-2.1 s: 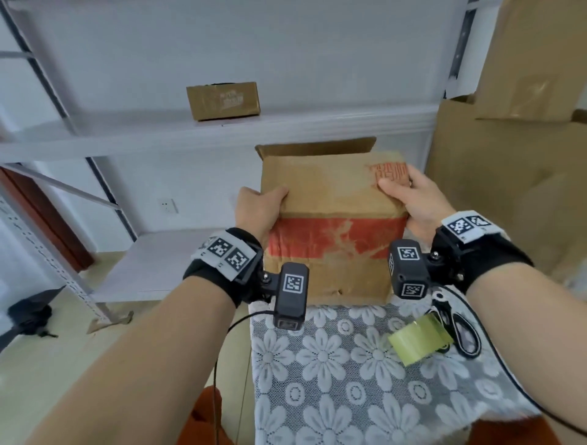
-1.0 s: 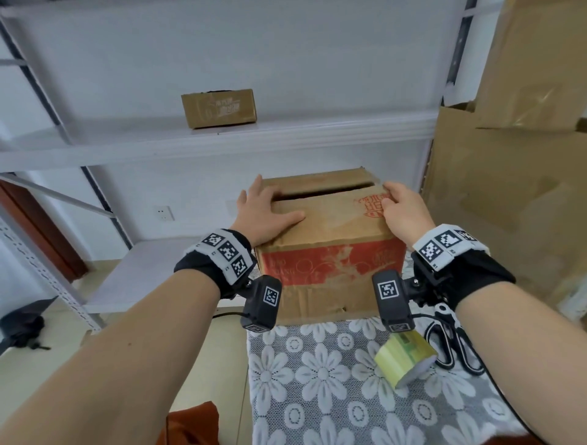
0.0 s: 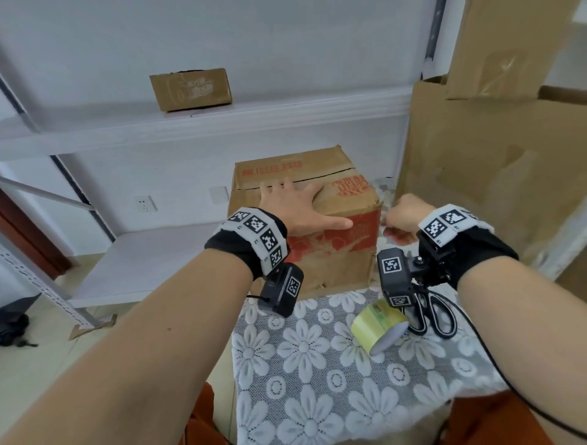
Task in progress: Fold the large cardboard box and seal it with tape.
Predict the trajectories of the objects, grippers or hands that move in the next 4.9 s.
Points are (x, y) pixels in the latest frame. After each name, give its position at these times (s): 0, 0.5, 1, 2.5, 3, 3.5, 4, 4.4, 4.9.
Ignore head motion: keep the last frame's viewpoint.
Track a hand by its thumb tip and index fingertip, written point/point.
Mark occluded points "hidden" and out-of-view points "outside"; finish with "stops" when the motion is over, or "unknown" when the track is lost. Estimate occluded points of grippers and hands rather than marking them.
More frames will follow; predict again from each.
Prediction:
large cardboard box with red stripe: (310, 228) (310, 227) (303, 223) (297, 223) stops
yellow-green tape roll: (379, 327) (380, 335) (339, 263) (290, 160) stops
left hand: (349, 225)/(321, 182) (356, 223)/(322, 183) (329, 183)/(309, 179) (308, 168)/(280, 161) (309, 196)/(287, 150) (312, 199)/(291, 149) (309, 199)/(292, 148) (302, 186)/(280, 149) (298, 169)/(282, 148)
right hand: (389, 223)/(386, 229) (375, 314)/(367, 305) (359, 250)/(358, 248) (298, 145)/(292, 175) (292, 164)/(292, 169) (297, 157)/(288, 169) (294, 154)/(288, 169) (299, 168)/(285, 166) (301, 181)/(287, 174)

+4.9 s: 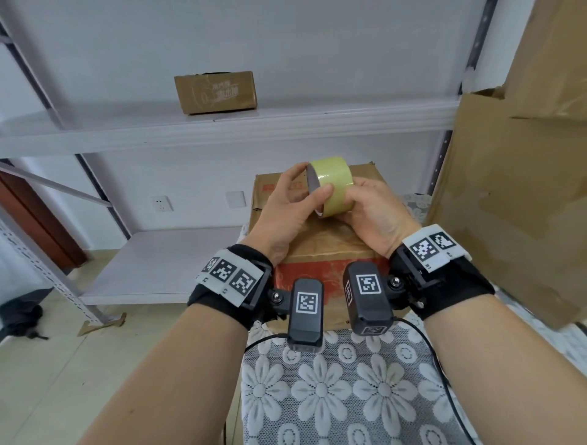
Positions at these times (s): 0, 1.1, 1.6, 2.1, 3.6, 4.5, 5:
left hand: (330, 190)/(312, 164) (319, 176)/(309, 175) (315, 169)/(312, 179) (333, 185)/(308, 173) (316, 174)/(310, 169) (309, 168)/(308, 173) (331, 181)/(308, 181)
right hand: (332, 203)/(316, 193) (317, 210)/(312, 192) (321, 214)/(309, 191) (333, 211)/(311, 186) (327, 186)/(309, 190) (322, 208)/(305, 192) (325, 199)/(311, 183)

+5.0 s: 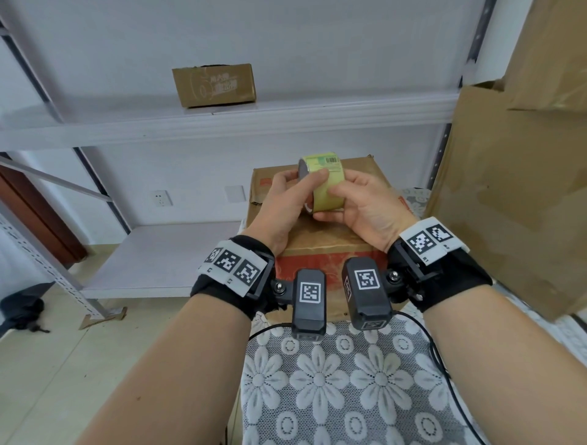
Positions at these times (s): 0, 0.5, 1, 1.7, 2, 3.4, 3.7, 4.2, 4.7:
yellow-green tape roll: (322, 182) (319, 181) (319, 181) (314, 180) (317, 174) (319, 180) (318, 180) (320, 179) (327, 169)
left hand: (329, 172)/(306, 174) (327, 155)/(313, 178) (330, 159)/(310, 174) (317, 151)/(306, 168) (318, 149)/(304, 161) (325, 150)/(310, 177) (318, 148)/(313, 175) (305, 150)/(327, 185) (337, 171)/(323, 172)
right hand: (323, 192)/(309, 176) (322, 210)/(306, 189) (321, 217)/(306, 189) (320, 211)/(305, 190) (325, 206)/(313, 181) (326, 189)/(310, 181) (323, 187)/(310, 180) (324, 184)/(321, 179) (346, 154)/(353, 150)

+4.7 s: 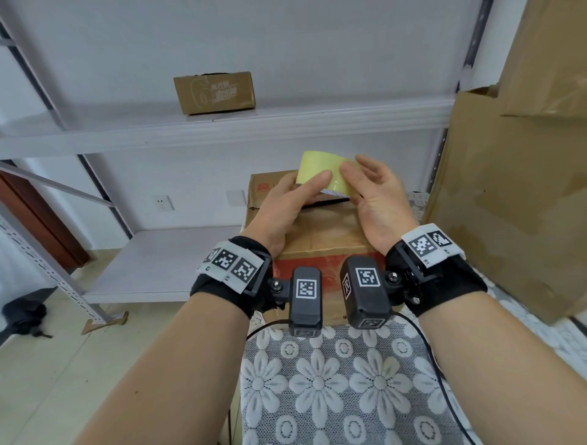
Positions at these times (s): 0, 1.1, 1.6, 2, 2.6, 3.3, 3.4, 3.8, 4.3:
yellow-green tape roll: (324, 175) (327, 186) (324, 187) (324, 188) (324, 189) (322, 187) stops
left hand: (333, 177)/(321, 178) (341, 225)/(309, 172) (341, 227)/(307, 175) (341, 222)/(307, 176) (344, 221)/(308, 175) (340, 217)/(307, 178) (340, 213)/(306, 176) (337, 213)/(301, 175) (345, 215)/(301, 174)
right hand: (341, 161)/(349, 156) (317, 203)/(315, 187) (317, 205)/(310, 195) (318, 200)/(310, 193) (325, 199)/(313, 195) (322, 195)/(309, 187) (322, 191)/(309, 185) (329, 184)/(311, 181) (333, 189)/(311, 184)

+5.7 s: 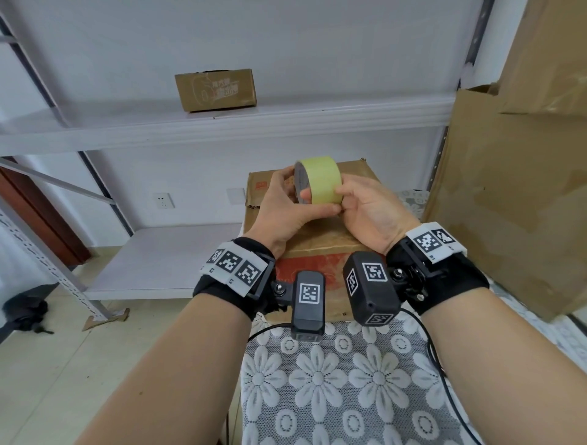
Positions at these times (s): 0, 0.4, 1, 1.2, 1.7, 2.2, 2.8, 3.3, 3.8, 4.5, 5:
yellow-green tape roll: (318, 182) (318, 179) (318, 181) (314, 183) (309, 187) (313, 188) (307, 185) (323, 189) (321, 188) (329, 187) (327, 188)
left hand: (340, 213)/(299, 171) (338, 211)/(299, 171) (335, 211)/(305, 164) (338, 211)/(302, 170) (339, 214)/(301, 176) (342, 215)/(313, 186) (332, 209)/(302, 179) (332, 187)/(317, 164) (319, 179)/(312, 160) (325, 175)/(318, 159) (323, 172)/(316, 164)
right hand: (331, 193)/(309, 185) (331, 178)/(308, 179) (328, 179)/(312, 179) (320, 183)/(311, 182) (320, 191)/(307, 200) (312, 190)/(315, 211) (315, 196)/(304, 189) (328, 165)/(313, 186) (327, 168)/(308, 187) (329, 182)/(309, 177) (322, 195)/(306, 185)

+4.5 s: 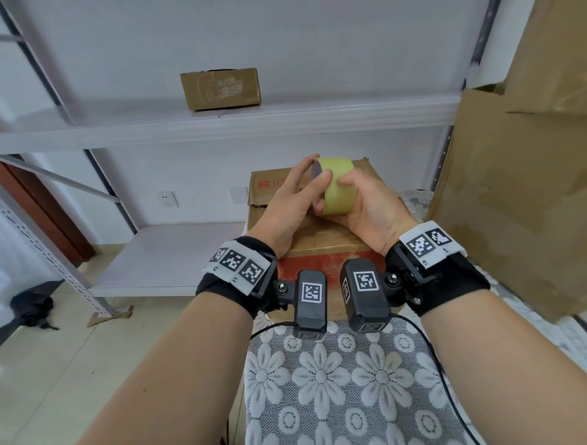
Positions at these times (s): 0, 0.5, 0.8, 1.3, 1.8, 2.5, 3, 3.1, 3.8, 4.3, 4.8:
yellow-green tape roll: (334, 185) (332, 187) (332, 188) (330, 188) (330, 186) (329, 200) (319, 281) (317, 296) (323, 346) (323, 356) (321, 361)
left hand: (329, 173)/(323, 157) (328, 171)/(320, 163) (326, 169)/(321, 162) (328, 168)/(319, 161) (328, 164)/(318, 157) (316, 183)/(311, 175) (302, 264)/(310, 244) (298, 276)/(307, 259) (324, 384)/(315, 309) (310, 342)/(310, 321) (299, 336)/(318, 318)
right hand: (334, 180)/(314, 176) (326, 193)/(310, 184) (317, 207)/(309, 186) (332, 196)/(311, 181) (338, 200)/(312, 181) (325, 187)/(304, 200) (324, 260)/(294, 284) (317, 288)/(293, 299) (322, 327)/(301, 339) (316, 350)/(302, 362) (313, 377)/(299, 370)

